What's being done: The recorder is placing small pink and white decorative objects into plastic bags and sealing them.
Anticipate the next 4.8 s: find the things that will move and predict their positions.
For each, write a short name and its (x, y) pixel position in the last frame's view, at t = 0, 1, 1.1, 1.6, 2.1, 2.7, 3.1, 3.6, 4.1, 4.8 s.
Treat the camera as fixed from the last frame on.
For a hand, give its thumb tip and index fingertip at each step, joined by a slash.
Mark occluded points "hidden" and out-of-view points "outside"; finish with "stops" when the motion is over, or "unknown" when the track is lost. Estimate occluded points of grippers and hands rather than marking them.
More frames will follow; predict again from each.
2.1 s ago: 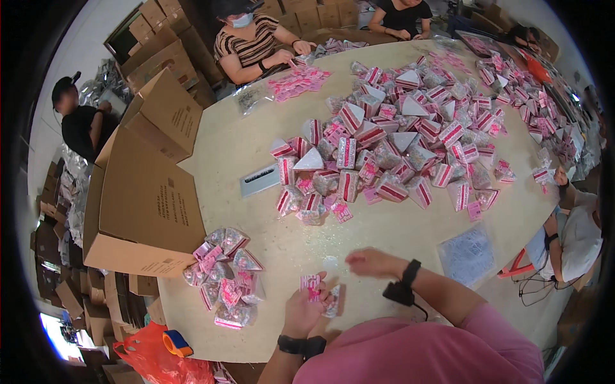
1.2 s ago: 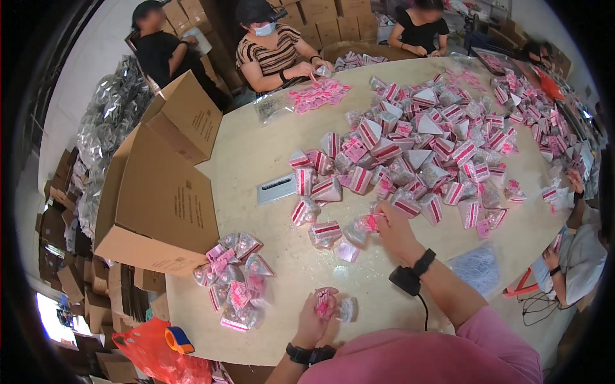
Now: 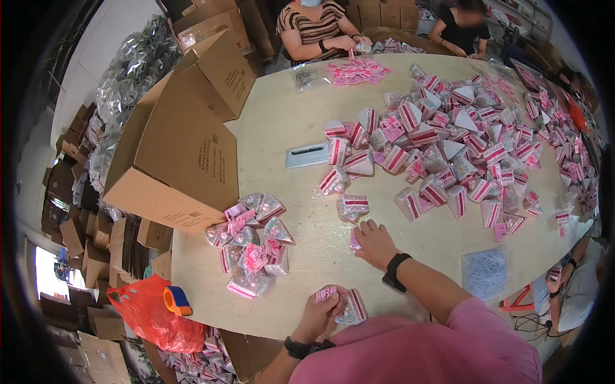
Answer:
bunch of pink and white packets: (344, 305) (348, 307) (345, 302) (325, 307) (326, 303) (332, 307) (332, 319) (331, 298) (358, 301) (371, 314)
pink and white triangular packet: (353, 206) (357, 317) (357, 311) (335, 297) (339, 292) (346, 297) (348, 311) (343, 286) hidden hidden
pink and white triangular packet: (333, 180) (333, 180) (333, 180) (330, 183) (335, 205) (335, 205) (333, 204) (398, 310) (383, 315) hidden
left hand: (337, 292)/(346, 292) (314, 267)/(339, 263) (329, 276)/(338, 270) (315, 288)/(323, 293) (316, 284)/(326, 287) (285, 287)/(326, 296) (287, 301)/(326, 308) (286, 280)/(327, 283) (319, 280)/(356, 268) (372, 292)/(372, 283)
right hand: (360, 244)/(361, 234) (334, 283)/(336, 277) (330, 281)/(331, 275) (342, 198)/(337, 174) (350, 205)/(343, 188) (359, 228)/(358, 223) (364, 227)/(361, 222) (390, 283)/(384, 281) (367, 296)/(360, 286) (361, 299)/(349, 276)

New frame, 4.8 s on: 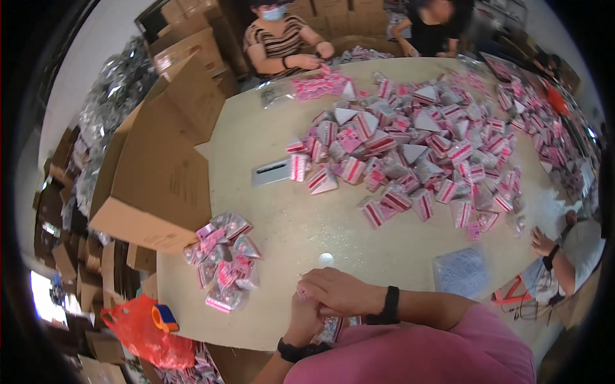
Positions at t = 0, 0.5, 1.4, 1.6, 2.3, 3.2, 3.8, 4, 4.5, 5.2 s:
bunch of pink and white packets: (332, 322) (336, 308) (327, 307) (325, 308) (328, 296) (326, 297) (335, 301) (330, 303) (323, 298) (329, 301)
pink and white triangular packet: (375, 212) (358, 236) (328, 275) (328, 274) (320, 264) hidden hidden hidden hidden hidden
pink and white triangular packet: (395, 200) (395, 200) (395, 200) (395, 200) (395, 200) (384, 190) (361, 261) (351, 265) (374, 275) hidden
left hand: (332, 300)/(332, 292) (316, 284)/(325, 290) (308, 289)/(315, 289) (299, 283)/(312, 288) (287, 267)/(315, 268) (323, 281)/(322, 274) (317, 286)/(320, 291) (316, 283)/(320, 290) (276, 268)/(306, 275) (295, 262)/(326, 260)
right hand: (320, 308)/(304, 287) (359, 220)/(365, 198) (353, 262)/(360, 251) (360, 251)/(364, 249) (324, 304)/(318, 297) (377, 214)/(380, 198) (383, 255)/(377, 235) (369, 261)/(364, 251) (374, 270)/(374, 265) (328, 312)/(324, 304)

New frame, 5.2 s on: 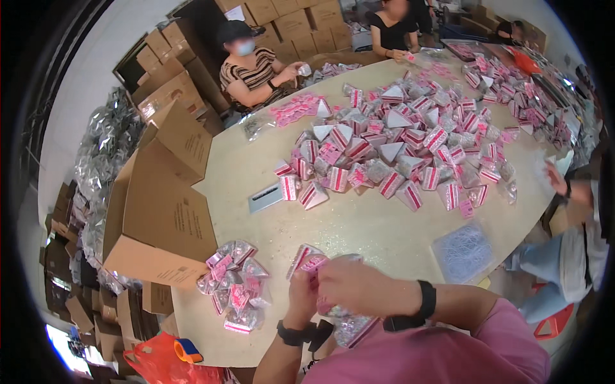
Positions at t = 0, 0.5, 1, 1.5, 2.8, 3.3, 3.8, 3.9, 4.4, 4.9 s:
bunch of pink and white packets: (332, 296) (338, 300) (336, 301) (345, 299) (329, 289) (333, 289) (337, 292) (339, 293) (340, 293) (343, 301)
left hand: (295, 266)/(324, 262) (334, 278)/(343, 261) (347, 274)/(346, 261) (343, 272)/(343, 262) (345, 277)/(342, 268) (347, 276)/(344, 268) (349, 273)/(350, 266) (350, 274)/(351, 268) (351, 274)/(351, 268) (361, 293)/(357, 277)
right hand: (331, 304)/(326, 297) (333, 281)/(330, 271) (339, 291)/(315, 262) (339, 293)/(317, 269) (350, 287)/(330, 271) (354, 284)/(336, 272) (347, 291)/(325, 265) (349, 290)/(327, 266) (350, 289)/(328, 264) (348, 294)/(328, 274)

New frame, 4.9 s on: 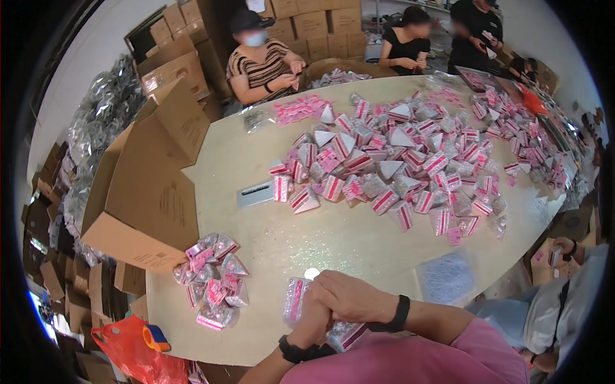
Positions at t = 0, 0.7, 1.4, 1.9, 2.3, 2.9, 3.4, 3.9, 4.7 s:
bunch of pink and white packets: (325, 313) (339, 313) (335, 312) (336, 311) (337, 310) (335, 311) (337, 310) (339, 305) (352, 313)
thin white string tie: hidden hidden hidden hidden hidden (471, 261) (480, 261) (453, 263) (377, 293)
left hand: (343, 307)/(341, 291) (339, 296)/(343, 292) (328, 296)/(331, 289) (325, 296)/(329, 292) (326, 297)/(329, 292) (325, 296)/(329, 294) (326, 297)/(331, 292) (331, 289)/(337, 287) (353, 296)/(357, 285)
right hand: (330, 307)/(314, 286) (336, 293)/(325, 281) (341, 292)/(341, 286) (451, 266)/(450, 266) (453, 268)/(454, 268) (474, 261)/(471, 262) (484, 258)/(482, 262) (458, 262)/(458, 266) (382, 290)/(381, 293)

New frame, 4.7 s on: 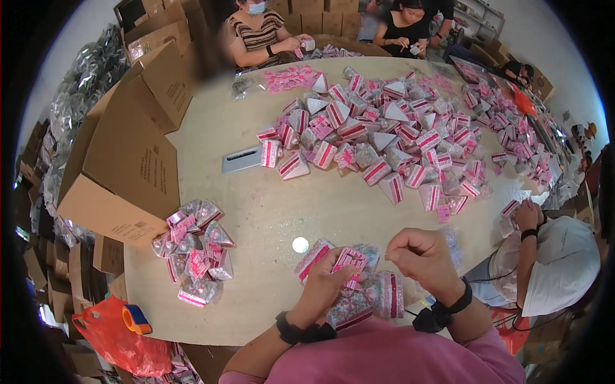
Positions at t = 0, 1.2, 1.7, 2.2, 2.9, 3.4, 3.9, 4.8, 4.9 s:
bunch of pink and white packets: (352, 283) (352, 275) (351, 273) (350, 274) (341, 276) (321, 280) (328, 293) stops
thin white string tie: (385, 257) (381, 252) (379, 258) (374, 243) (351, 250) (353, 239) (314, 249) (327, 251) (327, 249)
left hand: (353, 264)/(356, 252) (351, 260)/(348, 241) (349, 259)/(344, 240) (351, 262)/(346, 241) (352, 264)/(353, 256) (300, 282)/(303, 274) (295, 285)/(299, 279) (312, 255)/(315, 248) (311, 255)/(316, 248)
right hand: (391, 254)/(389, 257) (387, 254)/(386, 254) (385, 265)/(390, 264) (379, 250)/(381, 251) (356, 265)/(359, 258) (364, 243)/(361, 242) (329, 262)/(316, 255) (334, 264)/(331, 267) (336, 259)/(334, 263)

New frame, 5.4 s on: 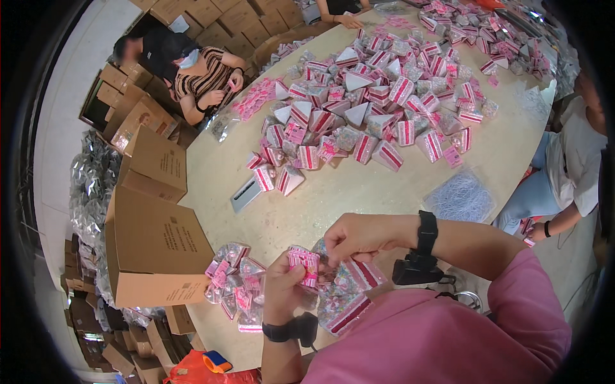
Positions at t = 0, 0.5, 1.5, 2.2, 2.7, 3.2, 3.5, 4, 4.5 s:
bunch of pink and white packets: (334, 286) (333, 286) (334, 283) (331, 280) (331, 279) (329, 276) (328, 274) (333, 257) (345, 263)
thin white string tie: (323, 254) (319, 252) (334, 250) (340, 244) (339, 243) (336, 248) (339, 245) (331, 238) (339, 248)
left hand: (300, 265)/(309, 255) (302, 263)/(308, 255) (301, 266)/(308, 259) (300, 264)/(305, 258) (299, 264)/(304, 257) (296, 262)/(301, 254) (300, 261)/(304, 253) (334, 259)/(329, 240) (338, 252)/(340, 255)
right hand: (336, 260)/(339, 262) (329, 261)/(332, 263) (345, 241)/(348, 242) (352, 234)/(355, 235) (352, 233)/(355, 235) (357, 240)/(356, 241) (356, 239)/(357, 241) (339, 249)/(343, 251) (337, 242)/(337, 241)

